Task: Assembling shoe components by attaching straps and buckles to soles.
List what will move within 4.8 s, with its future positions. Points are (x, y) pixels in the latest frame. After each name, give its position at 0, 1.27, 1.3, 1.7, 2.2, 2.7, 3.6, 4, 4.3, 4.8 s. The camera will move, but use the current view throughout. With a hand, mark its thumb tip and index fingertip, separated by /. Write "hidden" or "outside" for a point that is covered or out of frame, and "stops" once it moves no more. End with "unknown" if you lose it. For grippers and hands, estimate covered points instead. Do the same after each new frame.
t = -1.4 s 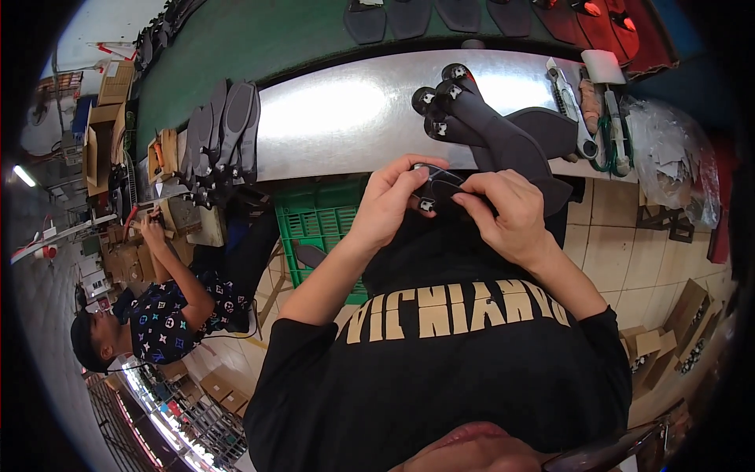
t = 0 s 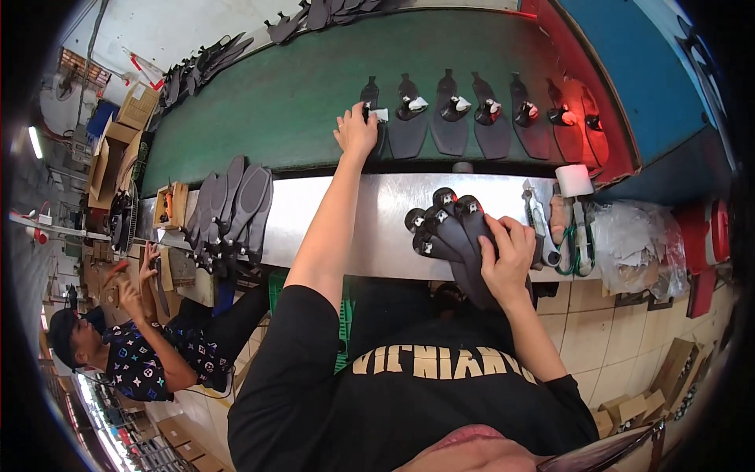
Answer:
black heeled shoe sole: (372, 120) (435, 296) (435, 296) (439, 300) (440, 303) (446, 307) stops
left hand: (376, 116)/(361, 103) (402, 285)/(403, 259) (401, 286)/(402, 260) (403, 288)/(403, 265) (404, 290)/(404, 267) (405, 299)/(415, 277) (414, 291)/(426, 264) (415, 287)/(424, 262) (411, 277)/(426, 254) (417, 278)/(433, 280)
right hand: (487, 240)/(492, 218) (447, 308)/(455, 280) (447, 308)/(454, 278) (447, 314)/(447, 280) (447, 315)/(446, 282) (447, 315)/(444, 284) (441, 312)/(441, 297) (436, 312)/(442, 298) (439, 313)/(441, 302) (443, 303)/(453, 301)

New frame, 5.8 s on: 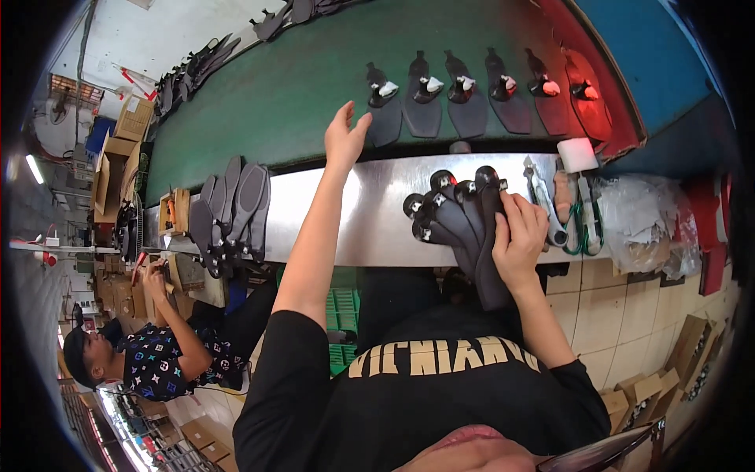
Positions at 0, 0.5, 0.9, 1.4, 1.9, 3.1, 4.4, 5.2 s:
black heeled shoe sole: (382, 109) (383, 101) (463, 284) (439, 282) (442, 286) (456, 297) (445, 293) (456, 292)
left hand: (371, 112)/(356, 101) (386, 106)/(376, 98) (426, 253)/(433, 225) (400, 269)/(401, 241) (401, 275)/(403, 249) (414, 290)/(425, 270) (407, 269)/(422, 248) (432, 280)/(434, 278)
right hand: (504, 215)/(510, 193) (504, 216)/(507, 193) (509, 254)/(501, 221) (449, 300)/(454, 263) (449, 300)/(449, 268) (449, 301)/(446, 274) (441, 302)/(442, 290) (451, 288)/(460, 285)

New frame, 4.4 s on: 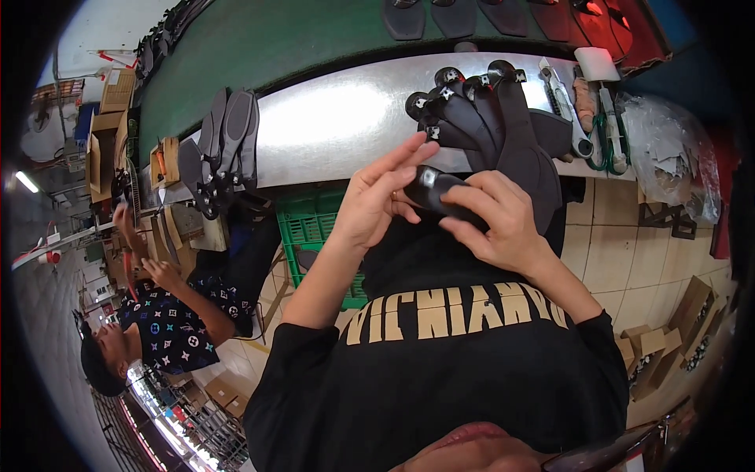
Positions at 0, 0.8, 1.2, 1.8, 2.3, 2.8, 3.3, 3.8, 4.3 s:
black heeled shoe sole: (523, 142) (523, 142) (523, 142) (489, 158) (407, 147) (423, 135) (436, 132) (455, 128) (455, 128)
black heeled shoe sole: (460, 198) (471, 198) (480, 176) (498, 167) (434, 149) (454, 157) (452, 167) (424, 205) (413, 208)
stack of black heeled soles: (457, 120) (457, 120) (457, 120) (447, 126) (383, 126) (401, 118) (405, 111) stops
thin metal tool with wooden handle: hidden hidden hidden hidden (479, 119) (499, 102) (455, 100) (499, 166) (489, 113)
left hand: (412, 175)/(428, 151) (442, 190)/(445, 189) (422, 149)/(447, 154) (442, 163)/(456, 165) (413, 141)/(407, 126) (429, 141)/(413, 141) (415, 140)/(405, 140) (443, 186)/(471, 105) (416, 151)/(436, 152)
right hand: (455, 214)/(456, 199) (466, 198)/(476, 194) (492, 168)/(498, 166) (477, 138)/(500, 104) (508, 135)/(502, 105) (520, 141)/(518, 116) (474, 107)/(471, 80) (463, 149)/(456, 143) (486, 145)/(465, 132)

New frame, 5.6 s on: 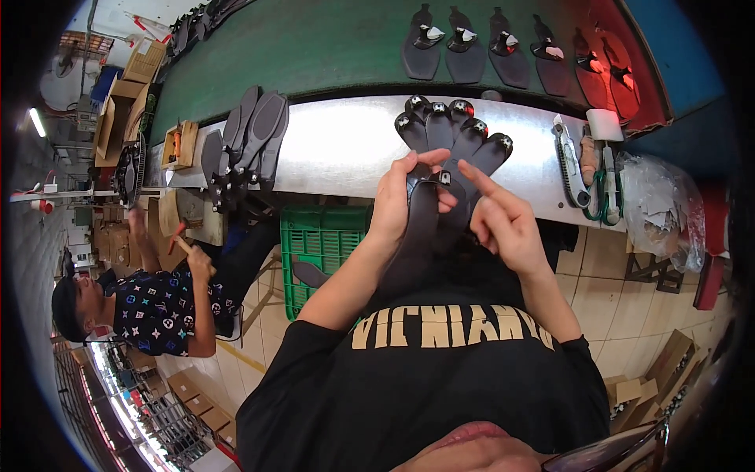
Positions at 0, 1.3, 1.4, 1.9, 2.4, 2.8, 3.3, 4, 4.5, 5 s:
black heeled shoe sole: (481, 168) (481, 168) (481, 168) (481, 168) (481, 168) (481, 168) (460, 185) (474, 119) (495, 183) (435, 100)
black heeled shoe sole: (415, 230) (499, 207) (500, 191) (505, 147) (475, 135) (271, 131) (278, 137) stops
thin metal tool with wooden handle: hidden (437, 201) (436, 209) (463, 172) (485, 158) (501, 138) (530, 138) (454, 183) (425, 221) (439, 189)
left hand: (412, 153)/(443, 159) (391, 142)/(421, 174) (392, 142)/(421, 177) (407, 150)/(438, 172) (404, 151)/(425, 166) (251, 161)/(264, 157) (366, 142)/(383, 133) (395, 146)/(419, 143) (371, 139)/(411, 169) (401, 148)/(432, 156)
right hand: (479, 206)/(463, 168) (451, 223)/(439, 185) (446, 226)/(440, 183) (471, 196)/(471, 216) (483, 188)/(467, 174) (500, 164)/(487, 155) (513, 160)/(514, 140) (473, 209)/(463, 198) (446, 237)/(448, 235) (456, 209)/(462, 213)

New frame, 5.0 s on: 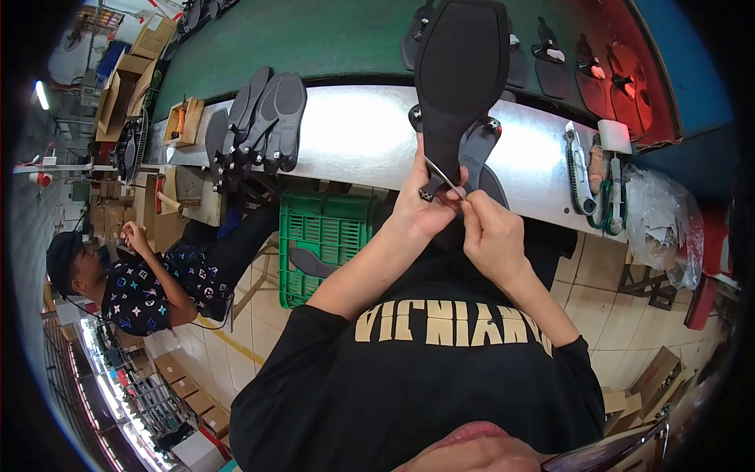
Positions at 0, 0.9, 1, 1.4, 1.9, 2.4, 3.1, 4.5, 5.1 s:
black heeled shoe sole: (472, 159) (472, 159) (472, 159) (472, 159) (472, 159) (472, 159) (472, 159) (493, 127) (500, 173)
black heeled shoe sole: (454, 94) (464, 114) (470, 118) (500, 146) (509, 160) (474, 119) (363, 82) (275, 117) (275, 117)
thin metal tool with wooden handle: (451, 184) (452, 189) (456, 187) (467, 184) (484, 182) (502, 176) (528, 124) (457, 191) (479, 192)
left hand: (414, 140)/(444, 151) (422, 153)/(446, 162) (424, 154)/(448, 165) (403, 143)/(438, 166) (392, 147)/(435, 181) (419, 152)/(453, 159) (309, 127)/(313, 124) (432, 147)/(455, 158) (393, 146)/(445, 175)
right hand: (466, 205)/(472, 210) (467, 208)/(462, 173) (471, 204)/(465, 173) (475, 212)/(461, 186) (483, 202)/(468, 193) (474, 183)/(475, 176) (506, 145)/(509, 131) (471, 206)/(470, 169) (479, 212)/(460, 193)

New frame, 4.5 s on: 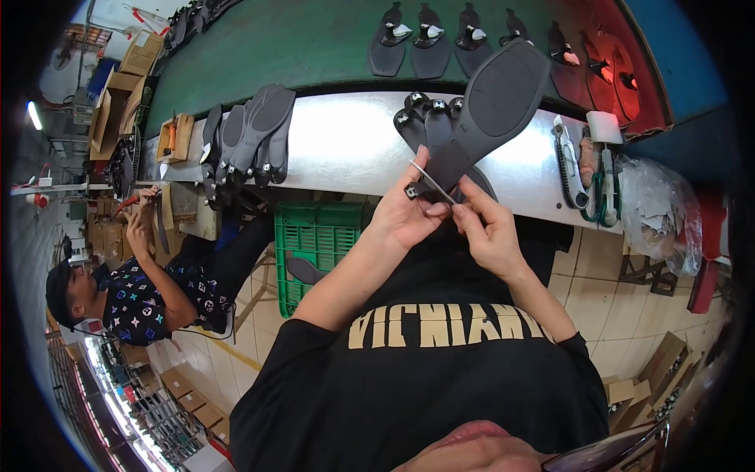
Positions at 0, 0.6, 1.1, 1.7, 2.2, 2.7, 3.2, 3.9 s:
black heeled shoe sole: (474, 127) (481, 175) (466, 143) (327, 87) (230, 140) stops
black heeled shoe sole: (438, 127) (438, 127) (438, 127) (438, 127) (436, 171) (456, 157) (487, 125) (477, 175)
thin metal tool with wooden handle: (444, 194) (466, 194) (420, 235) (434, 168) (451, 130) (493, 107) (454, 169) (440, 196)
left hand: (417, 151)/(440, 160) (375, 153)/(430, 179) (349, 136)/(409, 156) (304, 129)/(337, 133) (229, 134)/(224, 133) (415, 140)/(429, 145) (422, 152)/(440, 162) (345, 158)/(418, 175)
right hand: (459, 208)/(455, 171) (466, 214)/(447, 196) (451, 234)/(447, 229) (444, 196)/(450, 193) (441, 160)/(458, 148) (500, 170)/(493, 141) (465, 198)/(458, 173) (457, 215)/(449, 209)

